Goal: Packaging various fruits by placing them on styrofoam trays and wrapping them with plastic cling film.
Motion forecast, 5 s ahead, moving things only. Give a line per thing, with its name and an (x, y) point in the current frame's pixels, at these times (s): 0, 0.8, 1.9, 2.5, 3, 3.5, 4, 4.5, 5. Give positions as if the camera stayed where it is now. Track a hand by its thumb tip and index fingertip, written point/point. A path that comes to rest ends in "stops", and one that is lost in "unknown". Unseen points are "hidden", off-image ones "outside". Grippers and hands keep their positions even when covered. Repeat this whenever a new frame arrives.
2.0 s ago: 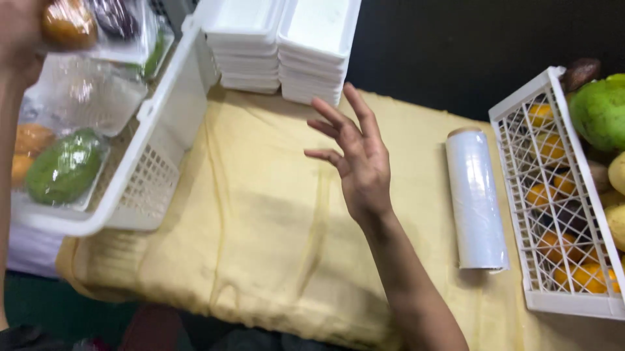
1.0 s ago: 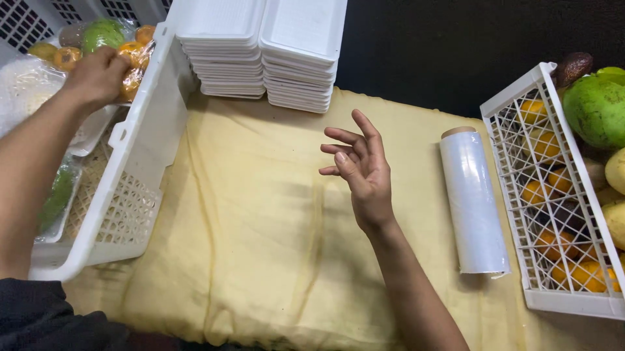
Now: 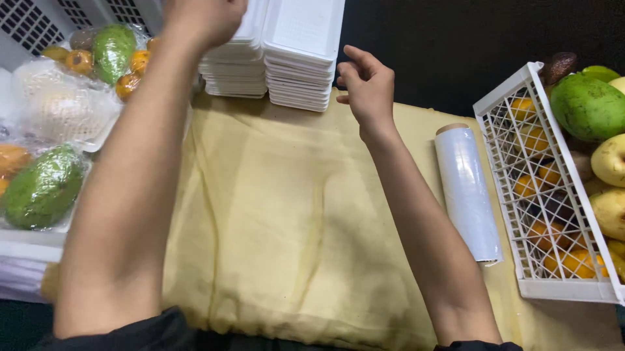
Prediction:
white styrofoam tray: (304, 23) (310, 12) (350, 182) stops
small yellow pear with stem: (611, 161) (611, 161) (611, 161) (611, 161) (611, 161) (611, 161) (611, 161) outside outside
left hand: (252, 2)/(243, 7) (275, 9)/(271, 13) (305, 155)/(312, 144) (309, 152)/(315, 144) (308, 151)/(314, 144) (321, 146)/(330, 143) (414, 182)/(425, 172) (424, 189)/(433, 180) (427, 196)/(437, 185)
right hand: (343, 66)/(345, 48) (339, 67)/(343, 26) (403, 181)/(407, 161) (404, 180)/(405, 165) (483, 201)/(479, 190) outside (623, 157)/outside outside (624, 150)/outside

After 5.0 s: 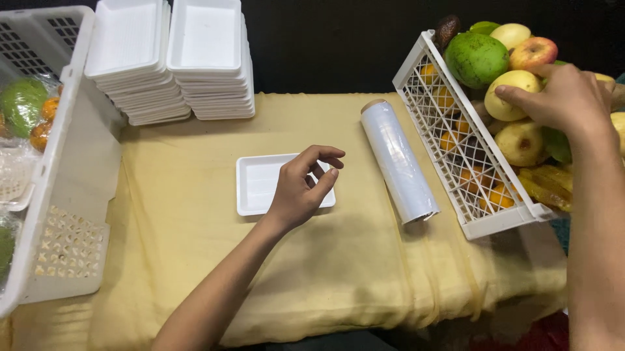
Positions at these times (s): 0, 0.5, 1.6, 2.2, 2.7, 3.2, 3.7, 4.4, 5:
small yellow pear with stem: (513, 95) (382, 123) (260, 178) stops
large blemished yellow pear: hidden hidden hidden (610, 128) (610, 128) (610, 128) outside outside (369, 132)
left hand: (334, 172)/(342, 159) (332, 147)/(337, 127) (258, 177)/(248, 148) (269, 181)/(259, 149) (267, 180)/(258, 151) (342, 201)/(348, 173) (411, 195)/(421, 169) (435, 185)/(445, 150) (373, 154)/(353, 110)
right hand: (497, 91)/(524, 82) (370, 145)/(387, 93) (259, 201)/(256, 150) (306, 192)/(304, 147) (572, 153)/(585, 126) outside outside outside (379, 160)/(416, 104)

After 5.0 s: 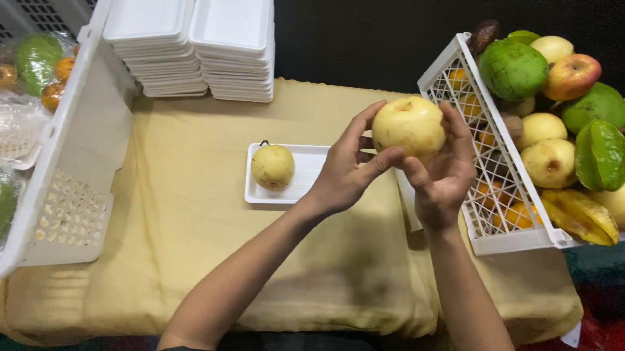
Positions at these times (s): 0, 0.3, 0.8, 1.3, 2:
large blemished yellow pear: (408, 129) (343, 141) (316, 166) (310, 168) (313, 171)
left hand: (400, 152)/(383, 104) (336, 159)/(324, 119) (285, 189)/(285, 142) (283, 188)/(284, 139) (290, 188)/(285, 138)
right hand: (405, 160)/(452, 106) (337, 175)/(367, 114) (328, 194)/(318, 141) (324, 195)/(308, 144) (318, 199)/(315, 141)

